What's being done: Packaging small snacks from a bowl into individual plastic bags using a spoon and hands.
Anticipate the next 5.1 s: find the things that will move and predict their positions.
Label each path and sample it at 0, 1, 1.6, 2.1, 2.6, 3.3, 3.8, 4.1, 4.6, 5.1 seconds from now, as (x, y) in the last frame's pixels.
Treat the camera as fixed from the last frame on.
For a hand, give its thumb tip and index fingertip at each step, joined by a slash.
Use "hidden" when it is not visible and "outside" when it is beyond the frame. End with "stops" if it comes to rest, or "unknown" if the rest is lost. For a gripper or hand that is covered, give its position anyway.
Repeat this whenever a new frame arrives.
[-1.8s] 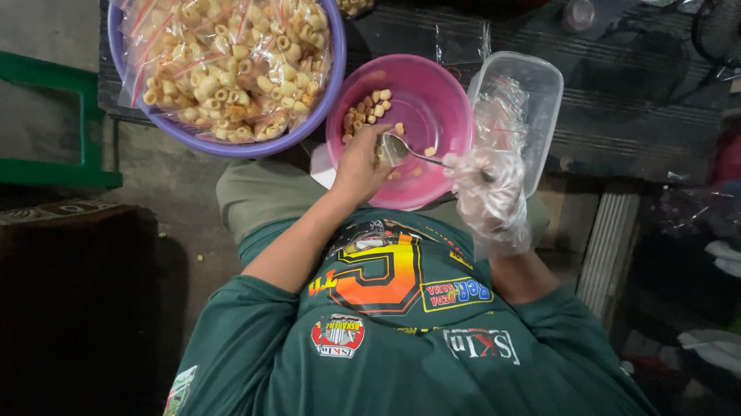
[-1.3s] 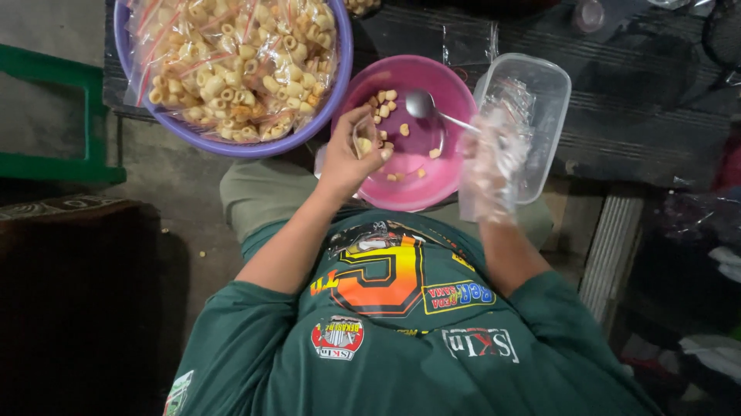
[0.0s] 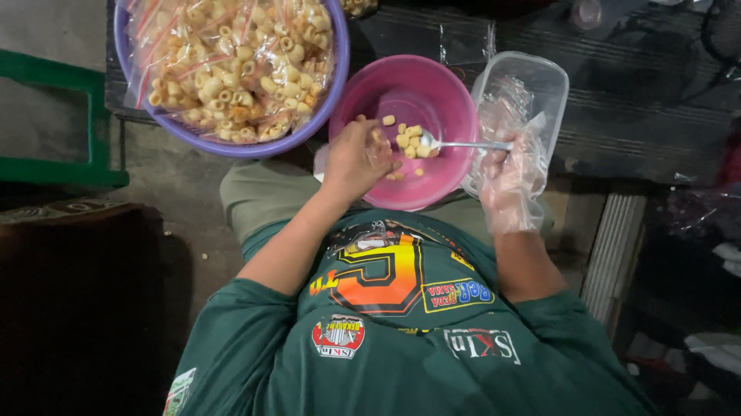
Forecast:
metal spoon: (454, 144) (450, 145) (409, 171) (433, 159) (434, 156) (430, 154) (422, 161) (411, 178) (451, 162) (443, 157)
small clear bag of snacks: (377, 150) (374, 141) (357, 139) (362, 143) (386, 154) (384, 153) (365, 149) (359, 142) (373, 150) (384, 154)
left hand: (395, 157)/(376, 124) (393, 153)/(378, 117) (375, 147)/(357, 109) (379, 153)/(361, 117) (399, 168)/(393, 130) (401, 168)/(391, 127) (373, 143)/(363, 112) (378, 148)/(362, 113) (394, 165)/(377, 124) (401, 167)/(391, 127)
right hand: (521, 133)/(510, 134) (485, 136)/(482, 141) (435, 160)/(434, 157) (482, 139)/(472, 144) (495, 153)/(505, 157) (469, 155)/(478, 174) (450, 164)/(452, 168) (446, 167)/(444, 170) (519, 148)/(500, 149) (495, 170)/(491, 169)

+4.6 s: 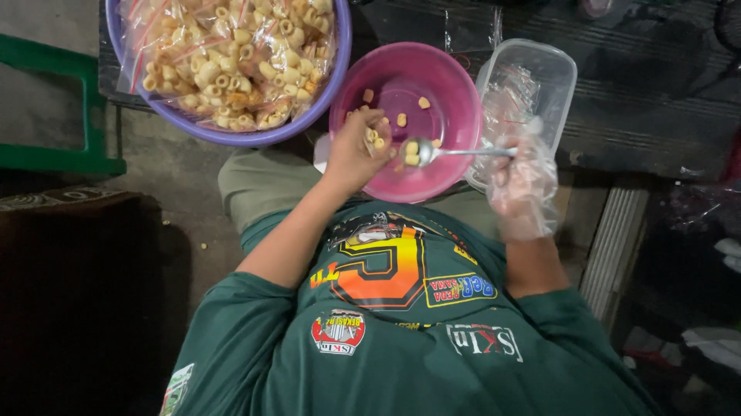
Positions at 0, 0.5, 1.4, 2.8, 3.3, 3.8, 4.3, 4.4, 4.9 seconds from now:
metal spoon: (454, 151) (447, 147) (395, 124) stops
small clear bag of snacks: (375, 139) (386, 143) (388, 141) (410, 161) (407, 153) (405, 169) (402, 174) (400, 176) (223, 81)
left hand: (396, 154)/(379, 112) (403, 157)/(393, 114) (395, 162)/(388, 111) (410, 176)/(415, 143) (413, 160)/(412, 144) (400, 153)/(395, 150) (399, 162)/(394, 159) (395, 162)/(390, 160) (212, 66)/(209, 77)
right hand: (525, 137)/(505, 139) (501, 160)/(497, 158) (404, 150)/(407, 125) (417, 172)/(413, 161) (413, 157)/(414, 159) (404, 166)/(411, 163) (408, 165)/(411, 165) (408, 165)/(409, 164) (420, 153)/(413, 153)

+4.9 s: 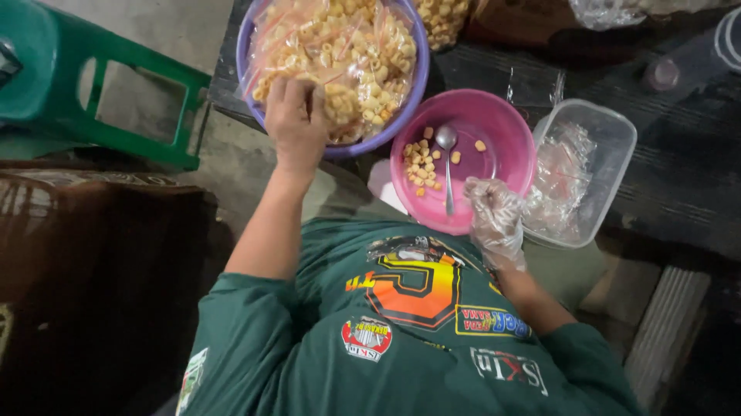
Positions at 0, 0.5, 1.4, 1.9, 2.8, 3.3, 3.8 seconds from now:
empty clear plastic bag: hidden hidden hidden hidden (578, 170) (520, 180) (565, 180)
left hand: (319, 89)/(315, 97) (347, 119)/(330, 97) (452, 188)/(455, 172) (463, 202)/(468, 190) (464, 201)/(468, 190) (506, 204)/(506, 162) (487, 179)/(486, 153)
right hand: (476, 187)/(469, 187) (474, 187)/(469, 193) (536, 197)/(545, 190) (545, 179)/(553, 180) (588, 181)/(599, 189) (543, 198)/(547, 192) (590, 181)/(593, 188)

